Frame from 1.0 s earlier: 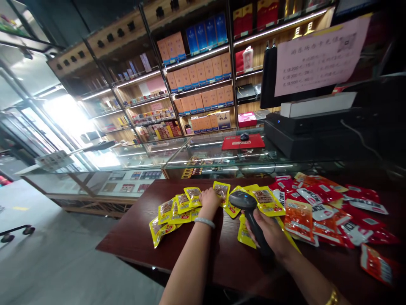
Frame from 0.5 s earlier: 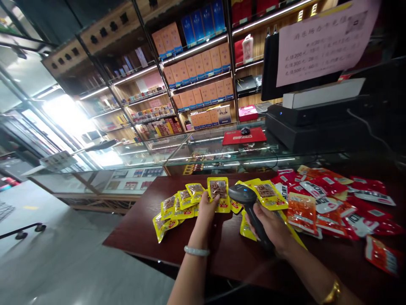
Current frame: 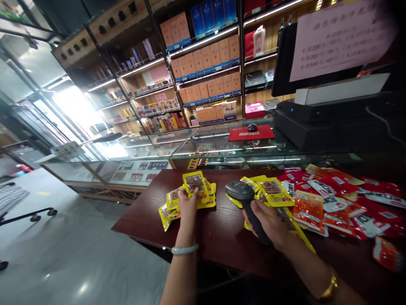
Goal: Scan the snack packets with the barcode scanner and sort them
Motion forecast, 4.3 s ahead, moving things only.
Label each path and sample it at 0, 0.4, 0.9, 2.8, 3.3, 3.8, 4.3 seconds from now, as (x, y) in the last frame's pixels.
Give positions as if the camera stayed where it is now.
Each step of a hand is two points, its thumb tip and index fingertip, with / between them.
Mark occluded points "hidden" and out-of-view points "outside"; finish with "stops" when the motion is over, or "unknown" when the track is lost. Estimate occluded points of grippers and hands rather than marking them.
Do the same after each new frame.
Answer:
black barcode scanner: (248, 204) (271, 199) (275, 207) (268, 209) (281, 208) (297, 214) (273, 217)
yellow snack packet: (195, 184) (190, 193) (190, 193) hidden hidden hidden hidden
yellow snack packet: (237, 195) (237, 195) (242, 189) (198, 186) hidden hidden hidden
yellow snack packet: hidden hidden hidden (228, 196) (204, 185) stops
yellow snack packet: (249, 222) (249, 222) (249, 222) (249, 222) (249, 222) (259, 208) (234, 204)
left hand: (197, 189)/(189, 187) (235, 197)/(226, 186) (238, 200)/(231, 195) (217, 199)/(212, 202) (229, 195)/(224, 192) (251, 215)/(242, 209) (233, 210)/(224, 208)
right hand: (250, 200)/(249, 214) (276, 196)/(265, 201) (279, 202)/(275, 219) (273, 206)/(270, 223) (287, 208)/(282, 224) (304, 213)/(297, 230) (278, 214)/(274, 228)

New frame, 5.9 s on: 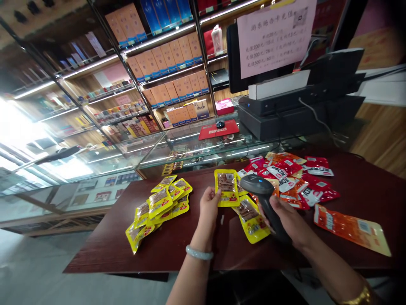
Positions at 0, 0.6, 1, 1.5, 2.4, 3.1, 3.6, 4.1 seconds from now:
black barcode scanner: (265, 198) (245, 205) (260, 199) (260, 204) (256, 200) (261, 204) (248, 213) (253, 213)
yellow snack packet: (226, 187) (162, 195) (160, 202) (160, 202) hidden hidden hidden hidden
yellow snack packet: (240, 184) (240, 184) (240, 184) (227, 181) (160, 201) (160, 201) (160, 201) hidden
long yellow snack packet: (251, 219) (251, 219) (251, 219) (251, 219) (251, 219) (237, 210) (220, 202) (163, 199)
left hand: (223, 189)/(219, 195) (174, 192)/(166, 190) (234, 193)/(223, 192) (225, 185)/(221, 188) (216, 192)/(211, 191) (231, 204)/(221, 199) (215, 198)/(205, 197) (208, 192)/(200, 187)
right hand: (268, 196)/(264, 212) (251, 203)/(249, 220) (263, 197)/(258, 210) (263, 202)/(260, 217) (261, 197)/(257, 214) (265, 202)/(264, 217) (252, 212)/(253, 225) (256, 212)/(255, 223)

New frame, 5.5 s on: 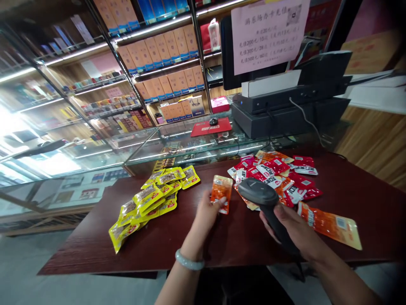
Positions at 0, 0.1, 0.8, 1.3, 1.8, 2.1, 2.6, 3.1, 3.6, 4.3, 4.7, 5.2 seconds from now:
black barcode scanner: (266, 208) (271, 205) (287, 210) (269, 211) (277, 211) (287, 213) (281, 220) (259, 224) (278, 219) (283, 218) (268, 214) (282, 216)
orange snack packet: (221, 193) (202, 192) (185, 202) (185, 202) hidden hidden hidden hidden hidden hidden hidden hidden
red and white snack packet: hidden hidden (247, 177) (229, 194) (190, 201) stops
orange snack packet: (249, 200) (249, 200) (249, 200) (249, 200) (249, 200) (249, 200) (242, 202) (223, 205) (219, 194) stops
red and white snack packet: hidden hidden hidden hidden hidden hidden hidden (252, 187) (252, 187) (242, 196) (219, 197) (200, 186)
left hand: (224, 198)/(216, 196) (206, 196)/(197, 194) (250, 179)/(242, 171) (232, 199)/(222, 198) (191, 196)/(180, 191) (245, 202)/(235, 187) (232, 204)/(224, 199) (217, 206)/(214, 202) (226, 195)/(220, 190) (242, 207)/(232, 202) (218, 205)/(208, 202) (246, 195)/(240, 193)
right hand: (272, 203)/(263, 211) (278, 203)/(268, 209) (293, 208)/(284, 218) (274, 210)/(265, 219) (282, 210)/(273, 217) (293, 212)/(283, 218) (287, 219)/(277, 227) (263, 224)/(259, 234) (283, 218)/(272, 224) (288, 216)/(279, 225) (273, 213)/(265, 222) (289, 215)/(278, 222)

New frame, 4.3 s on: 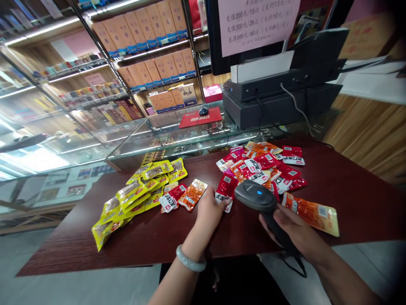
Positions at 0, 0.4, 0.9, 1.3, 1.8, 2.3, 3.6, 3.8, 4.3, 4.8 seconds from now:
black barcode scanner: (265, 211) (251, 208) (265, 209) (281, 207) (297, 202) (283, 208) (272, 202) (286, 200) (288, 206) (275, 205)
red and white snack packet: (226, 190) (202, 192) (180, 181) stops
orange snack packet: hidden hidden hidden (246, 189) (262, 192) (227, 210) (183, 195) stops
red and white snack packet: hidden hidden hidden hidden hidden hidden (252, 173) (252, 173) (255, 172) (235, 185)
left hand: (228, 200)/(218, 196) (205, 199)/(195, 195) (232, 187)/(227, 186) (250, 197)/(241, 193) (255, 196)/(247, 199) (220, 209)/(212, 215) (182, 196)/(173, 193) (231, 203)/(225, 194) (251, 181)/(242, 174) (239, 195)/(233, 197)
right hand: (270, 210)/(262, 217) (254, 207)/(248, 216) (271, 209)/(261, 214) (287, 208)/(276, 211) (305, 203)/(289, 206) (288, 207)/(279, 215) (280, 202)/(272, 215) (296, 200)/(282, 209) (296, 204)/(289, 220) (280, 204)/(272, 217)

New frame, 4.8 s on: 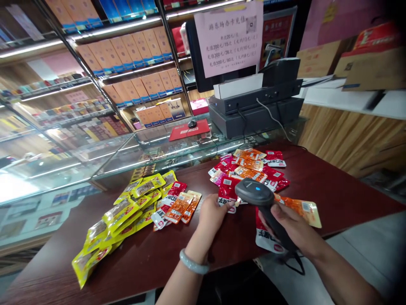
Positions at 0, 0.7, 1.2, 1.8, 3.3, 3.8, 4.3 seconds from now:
black barcode scanner: (264, 206) (283, 210) (298, 224) (253, 220) (250, 218) (255, 210) (255, 204)
large red and white snack packet: (269, 232) (269, 232) (248, 220) (202, 208) (186, 199) stops
red and white snack packet: (227, 191) (182, 196) (182, 196) (182, 196) (182, 196) hidden hidden
orange snack packet: hidden (234, 189) (234, 189) (234, 189) (209, 185) (173, 190) (173, 190)
left hand: (233, 202)/(227, 204) (249, 217)/(234, 208) (250, 225)/(238, 217) (204, 211)/(192, 208) (201, 187)/(200, 189) (221, 182)/(208, 181) (225, 183)/(212, 174)
right hand: (268, 204)/(263, 219) (289, 210)/(283, 222) (304, 224)/(296, 234) (258, 220)/(254, 233) (254, 218)/(247, 225) (259, 206)/(255, 216) (258, 202)/(255, 213)

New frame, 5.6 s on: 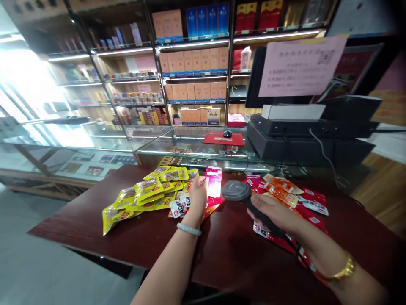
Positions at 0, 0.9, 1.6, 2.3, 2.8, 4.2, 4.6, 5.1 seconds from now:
black barcode scanner: (246, 199) (274, 185) (266, 187) (277, 182) (283, 179) (278, 183) (276, 183) (282, 190)
red and white snack packet: hidden (246, 185) (228, 185) (195, 181) stops
pink snack packet: hidden hidden hidden hidden (254, 181) (253, 187) (250, 187) (235, 180)
left hand: (208, 178)/(207, 179) (248, 192)/(238, 183) (230, 191)/(223, 185) (253, 184)/(243, 181) (256, 184)/(245, 176) (254, 193)/(243, 181) (249, 192)/(243, 186) (232, 180)/(230, 185)
right hand: (251, 196)/(253, 211) (276, 178)/(277, 198) (270, 184)/(269, 199) (281, 175)/(276, 190) (287, 171)/(282, 189) (280, 175)/(278, 192) (280, 175)/(277, 191) (288, 188)/(280, 204)

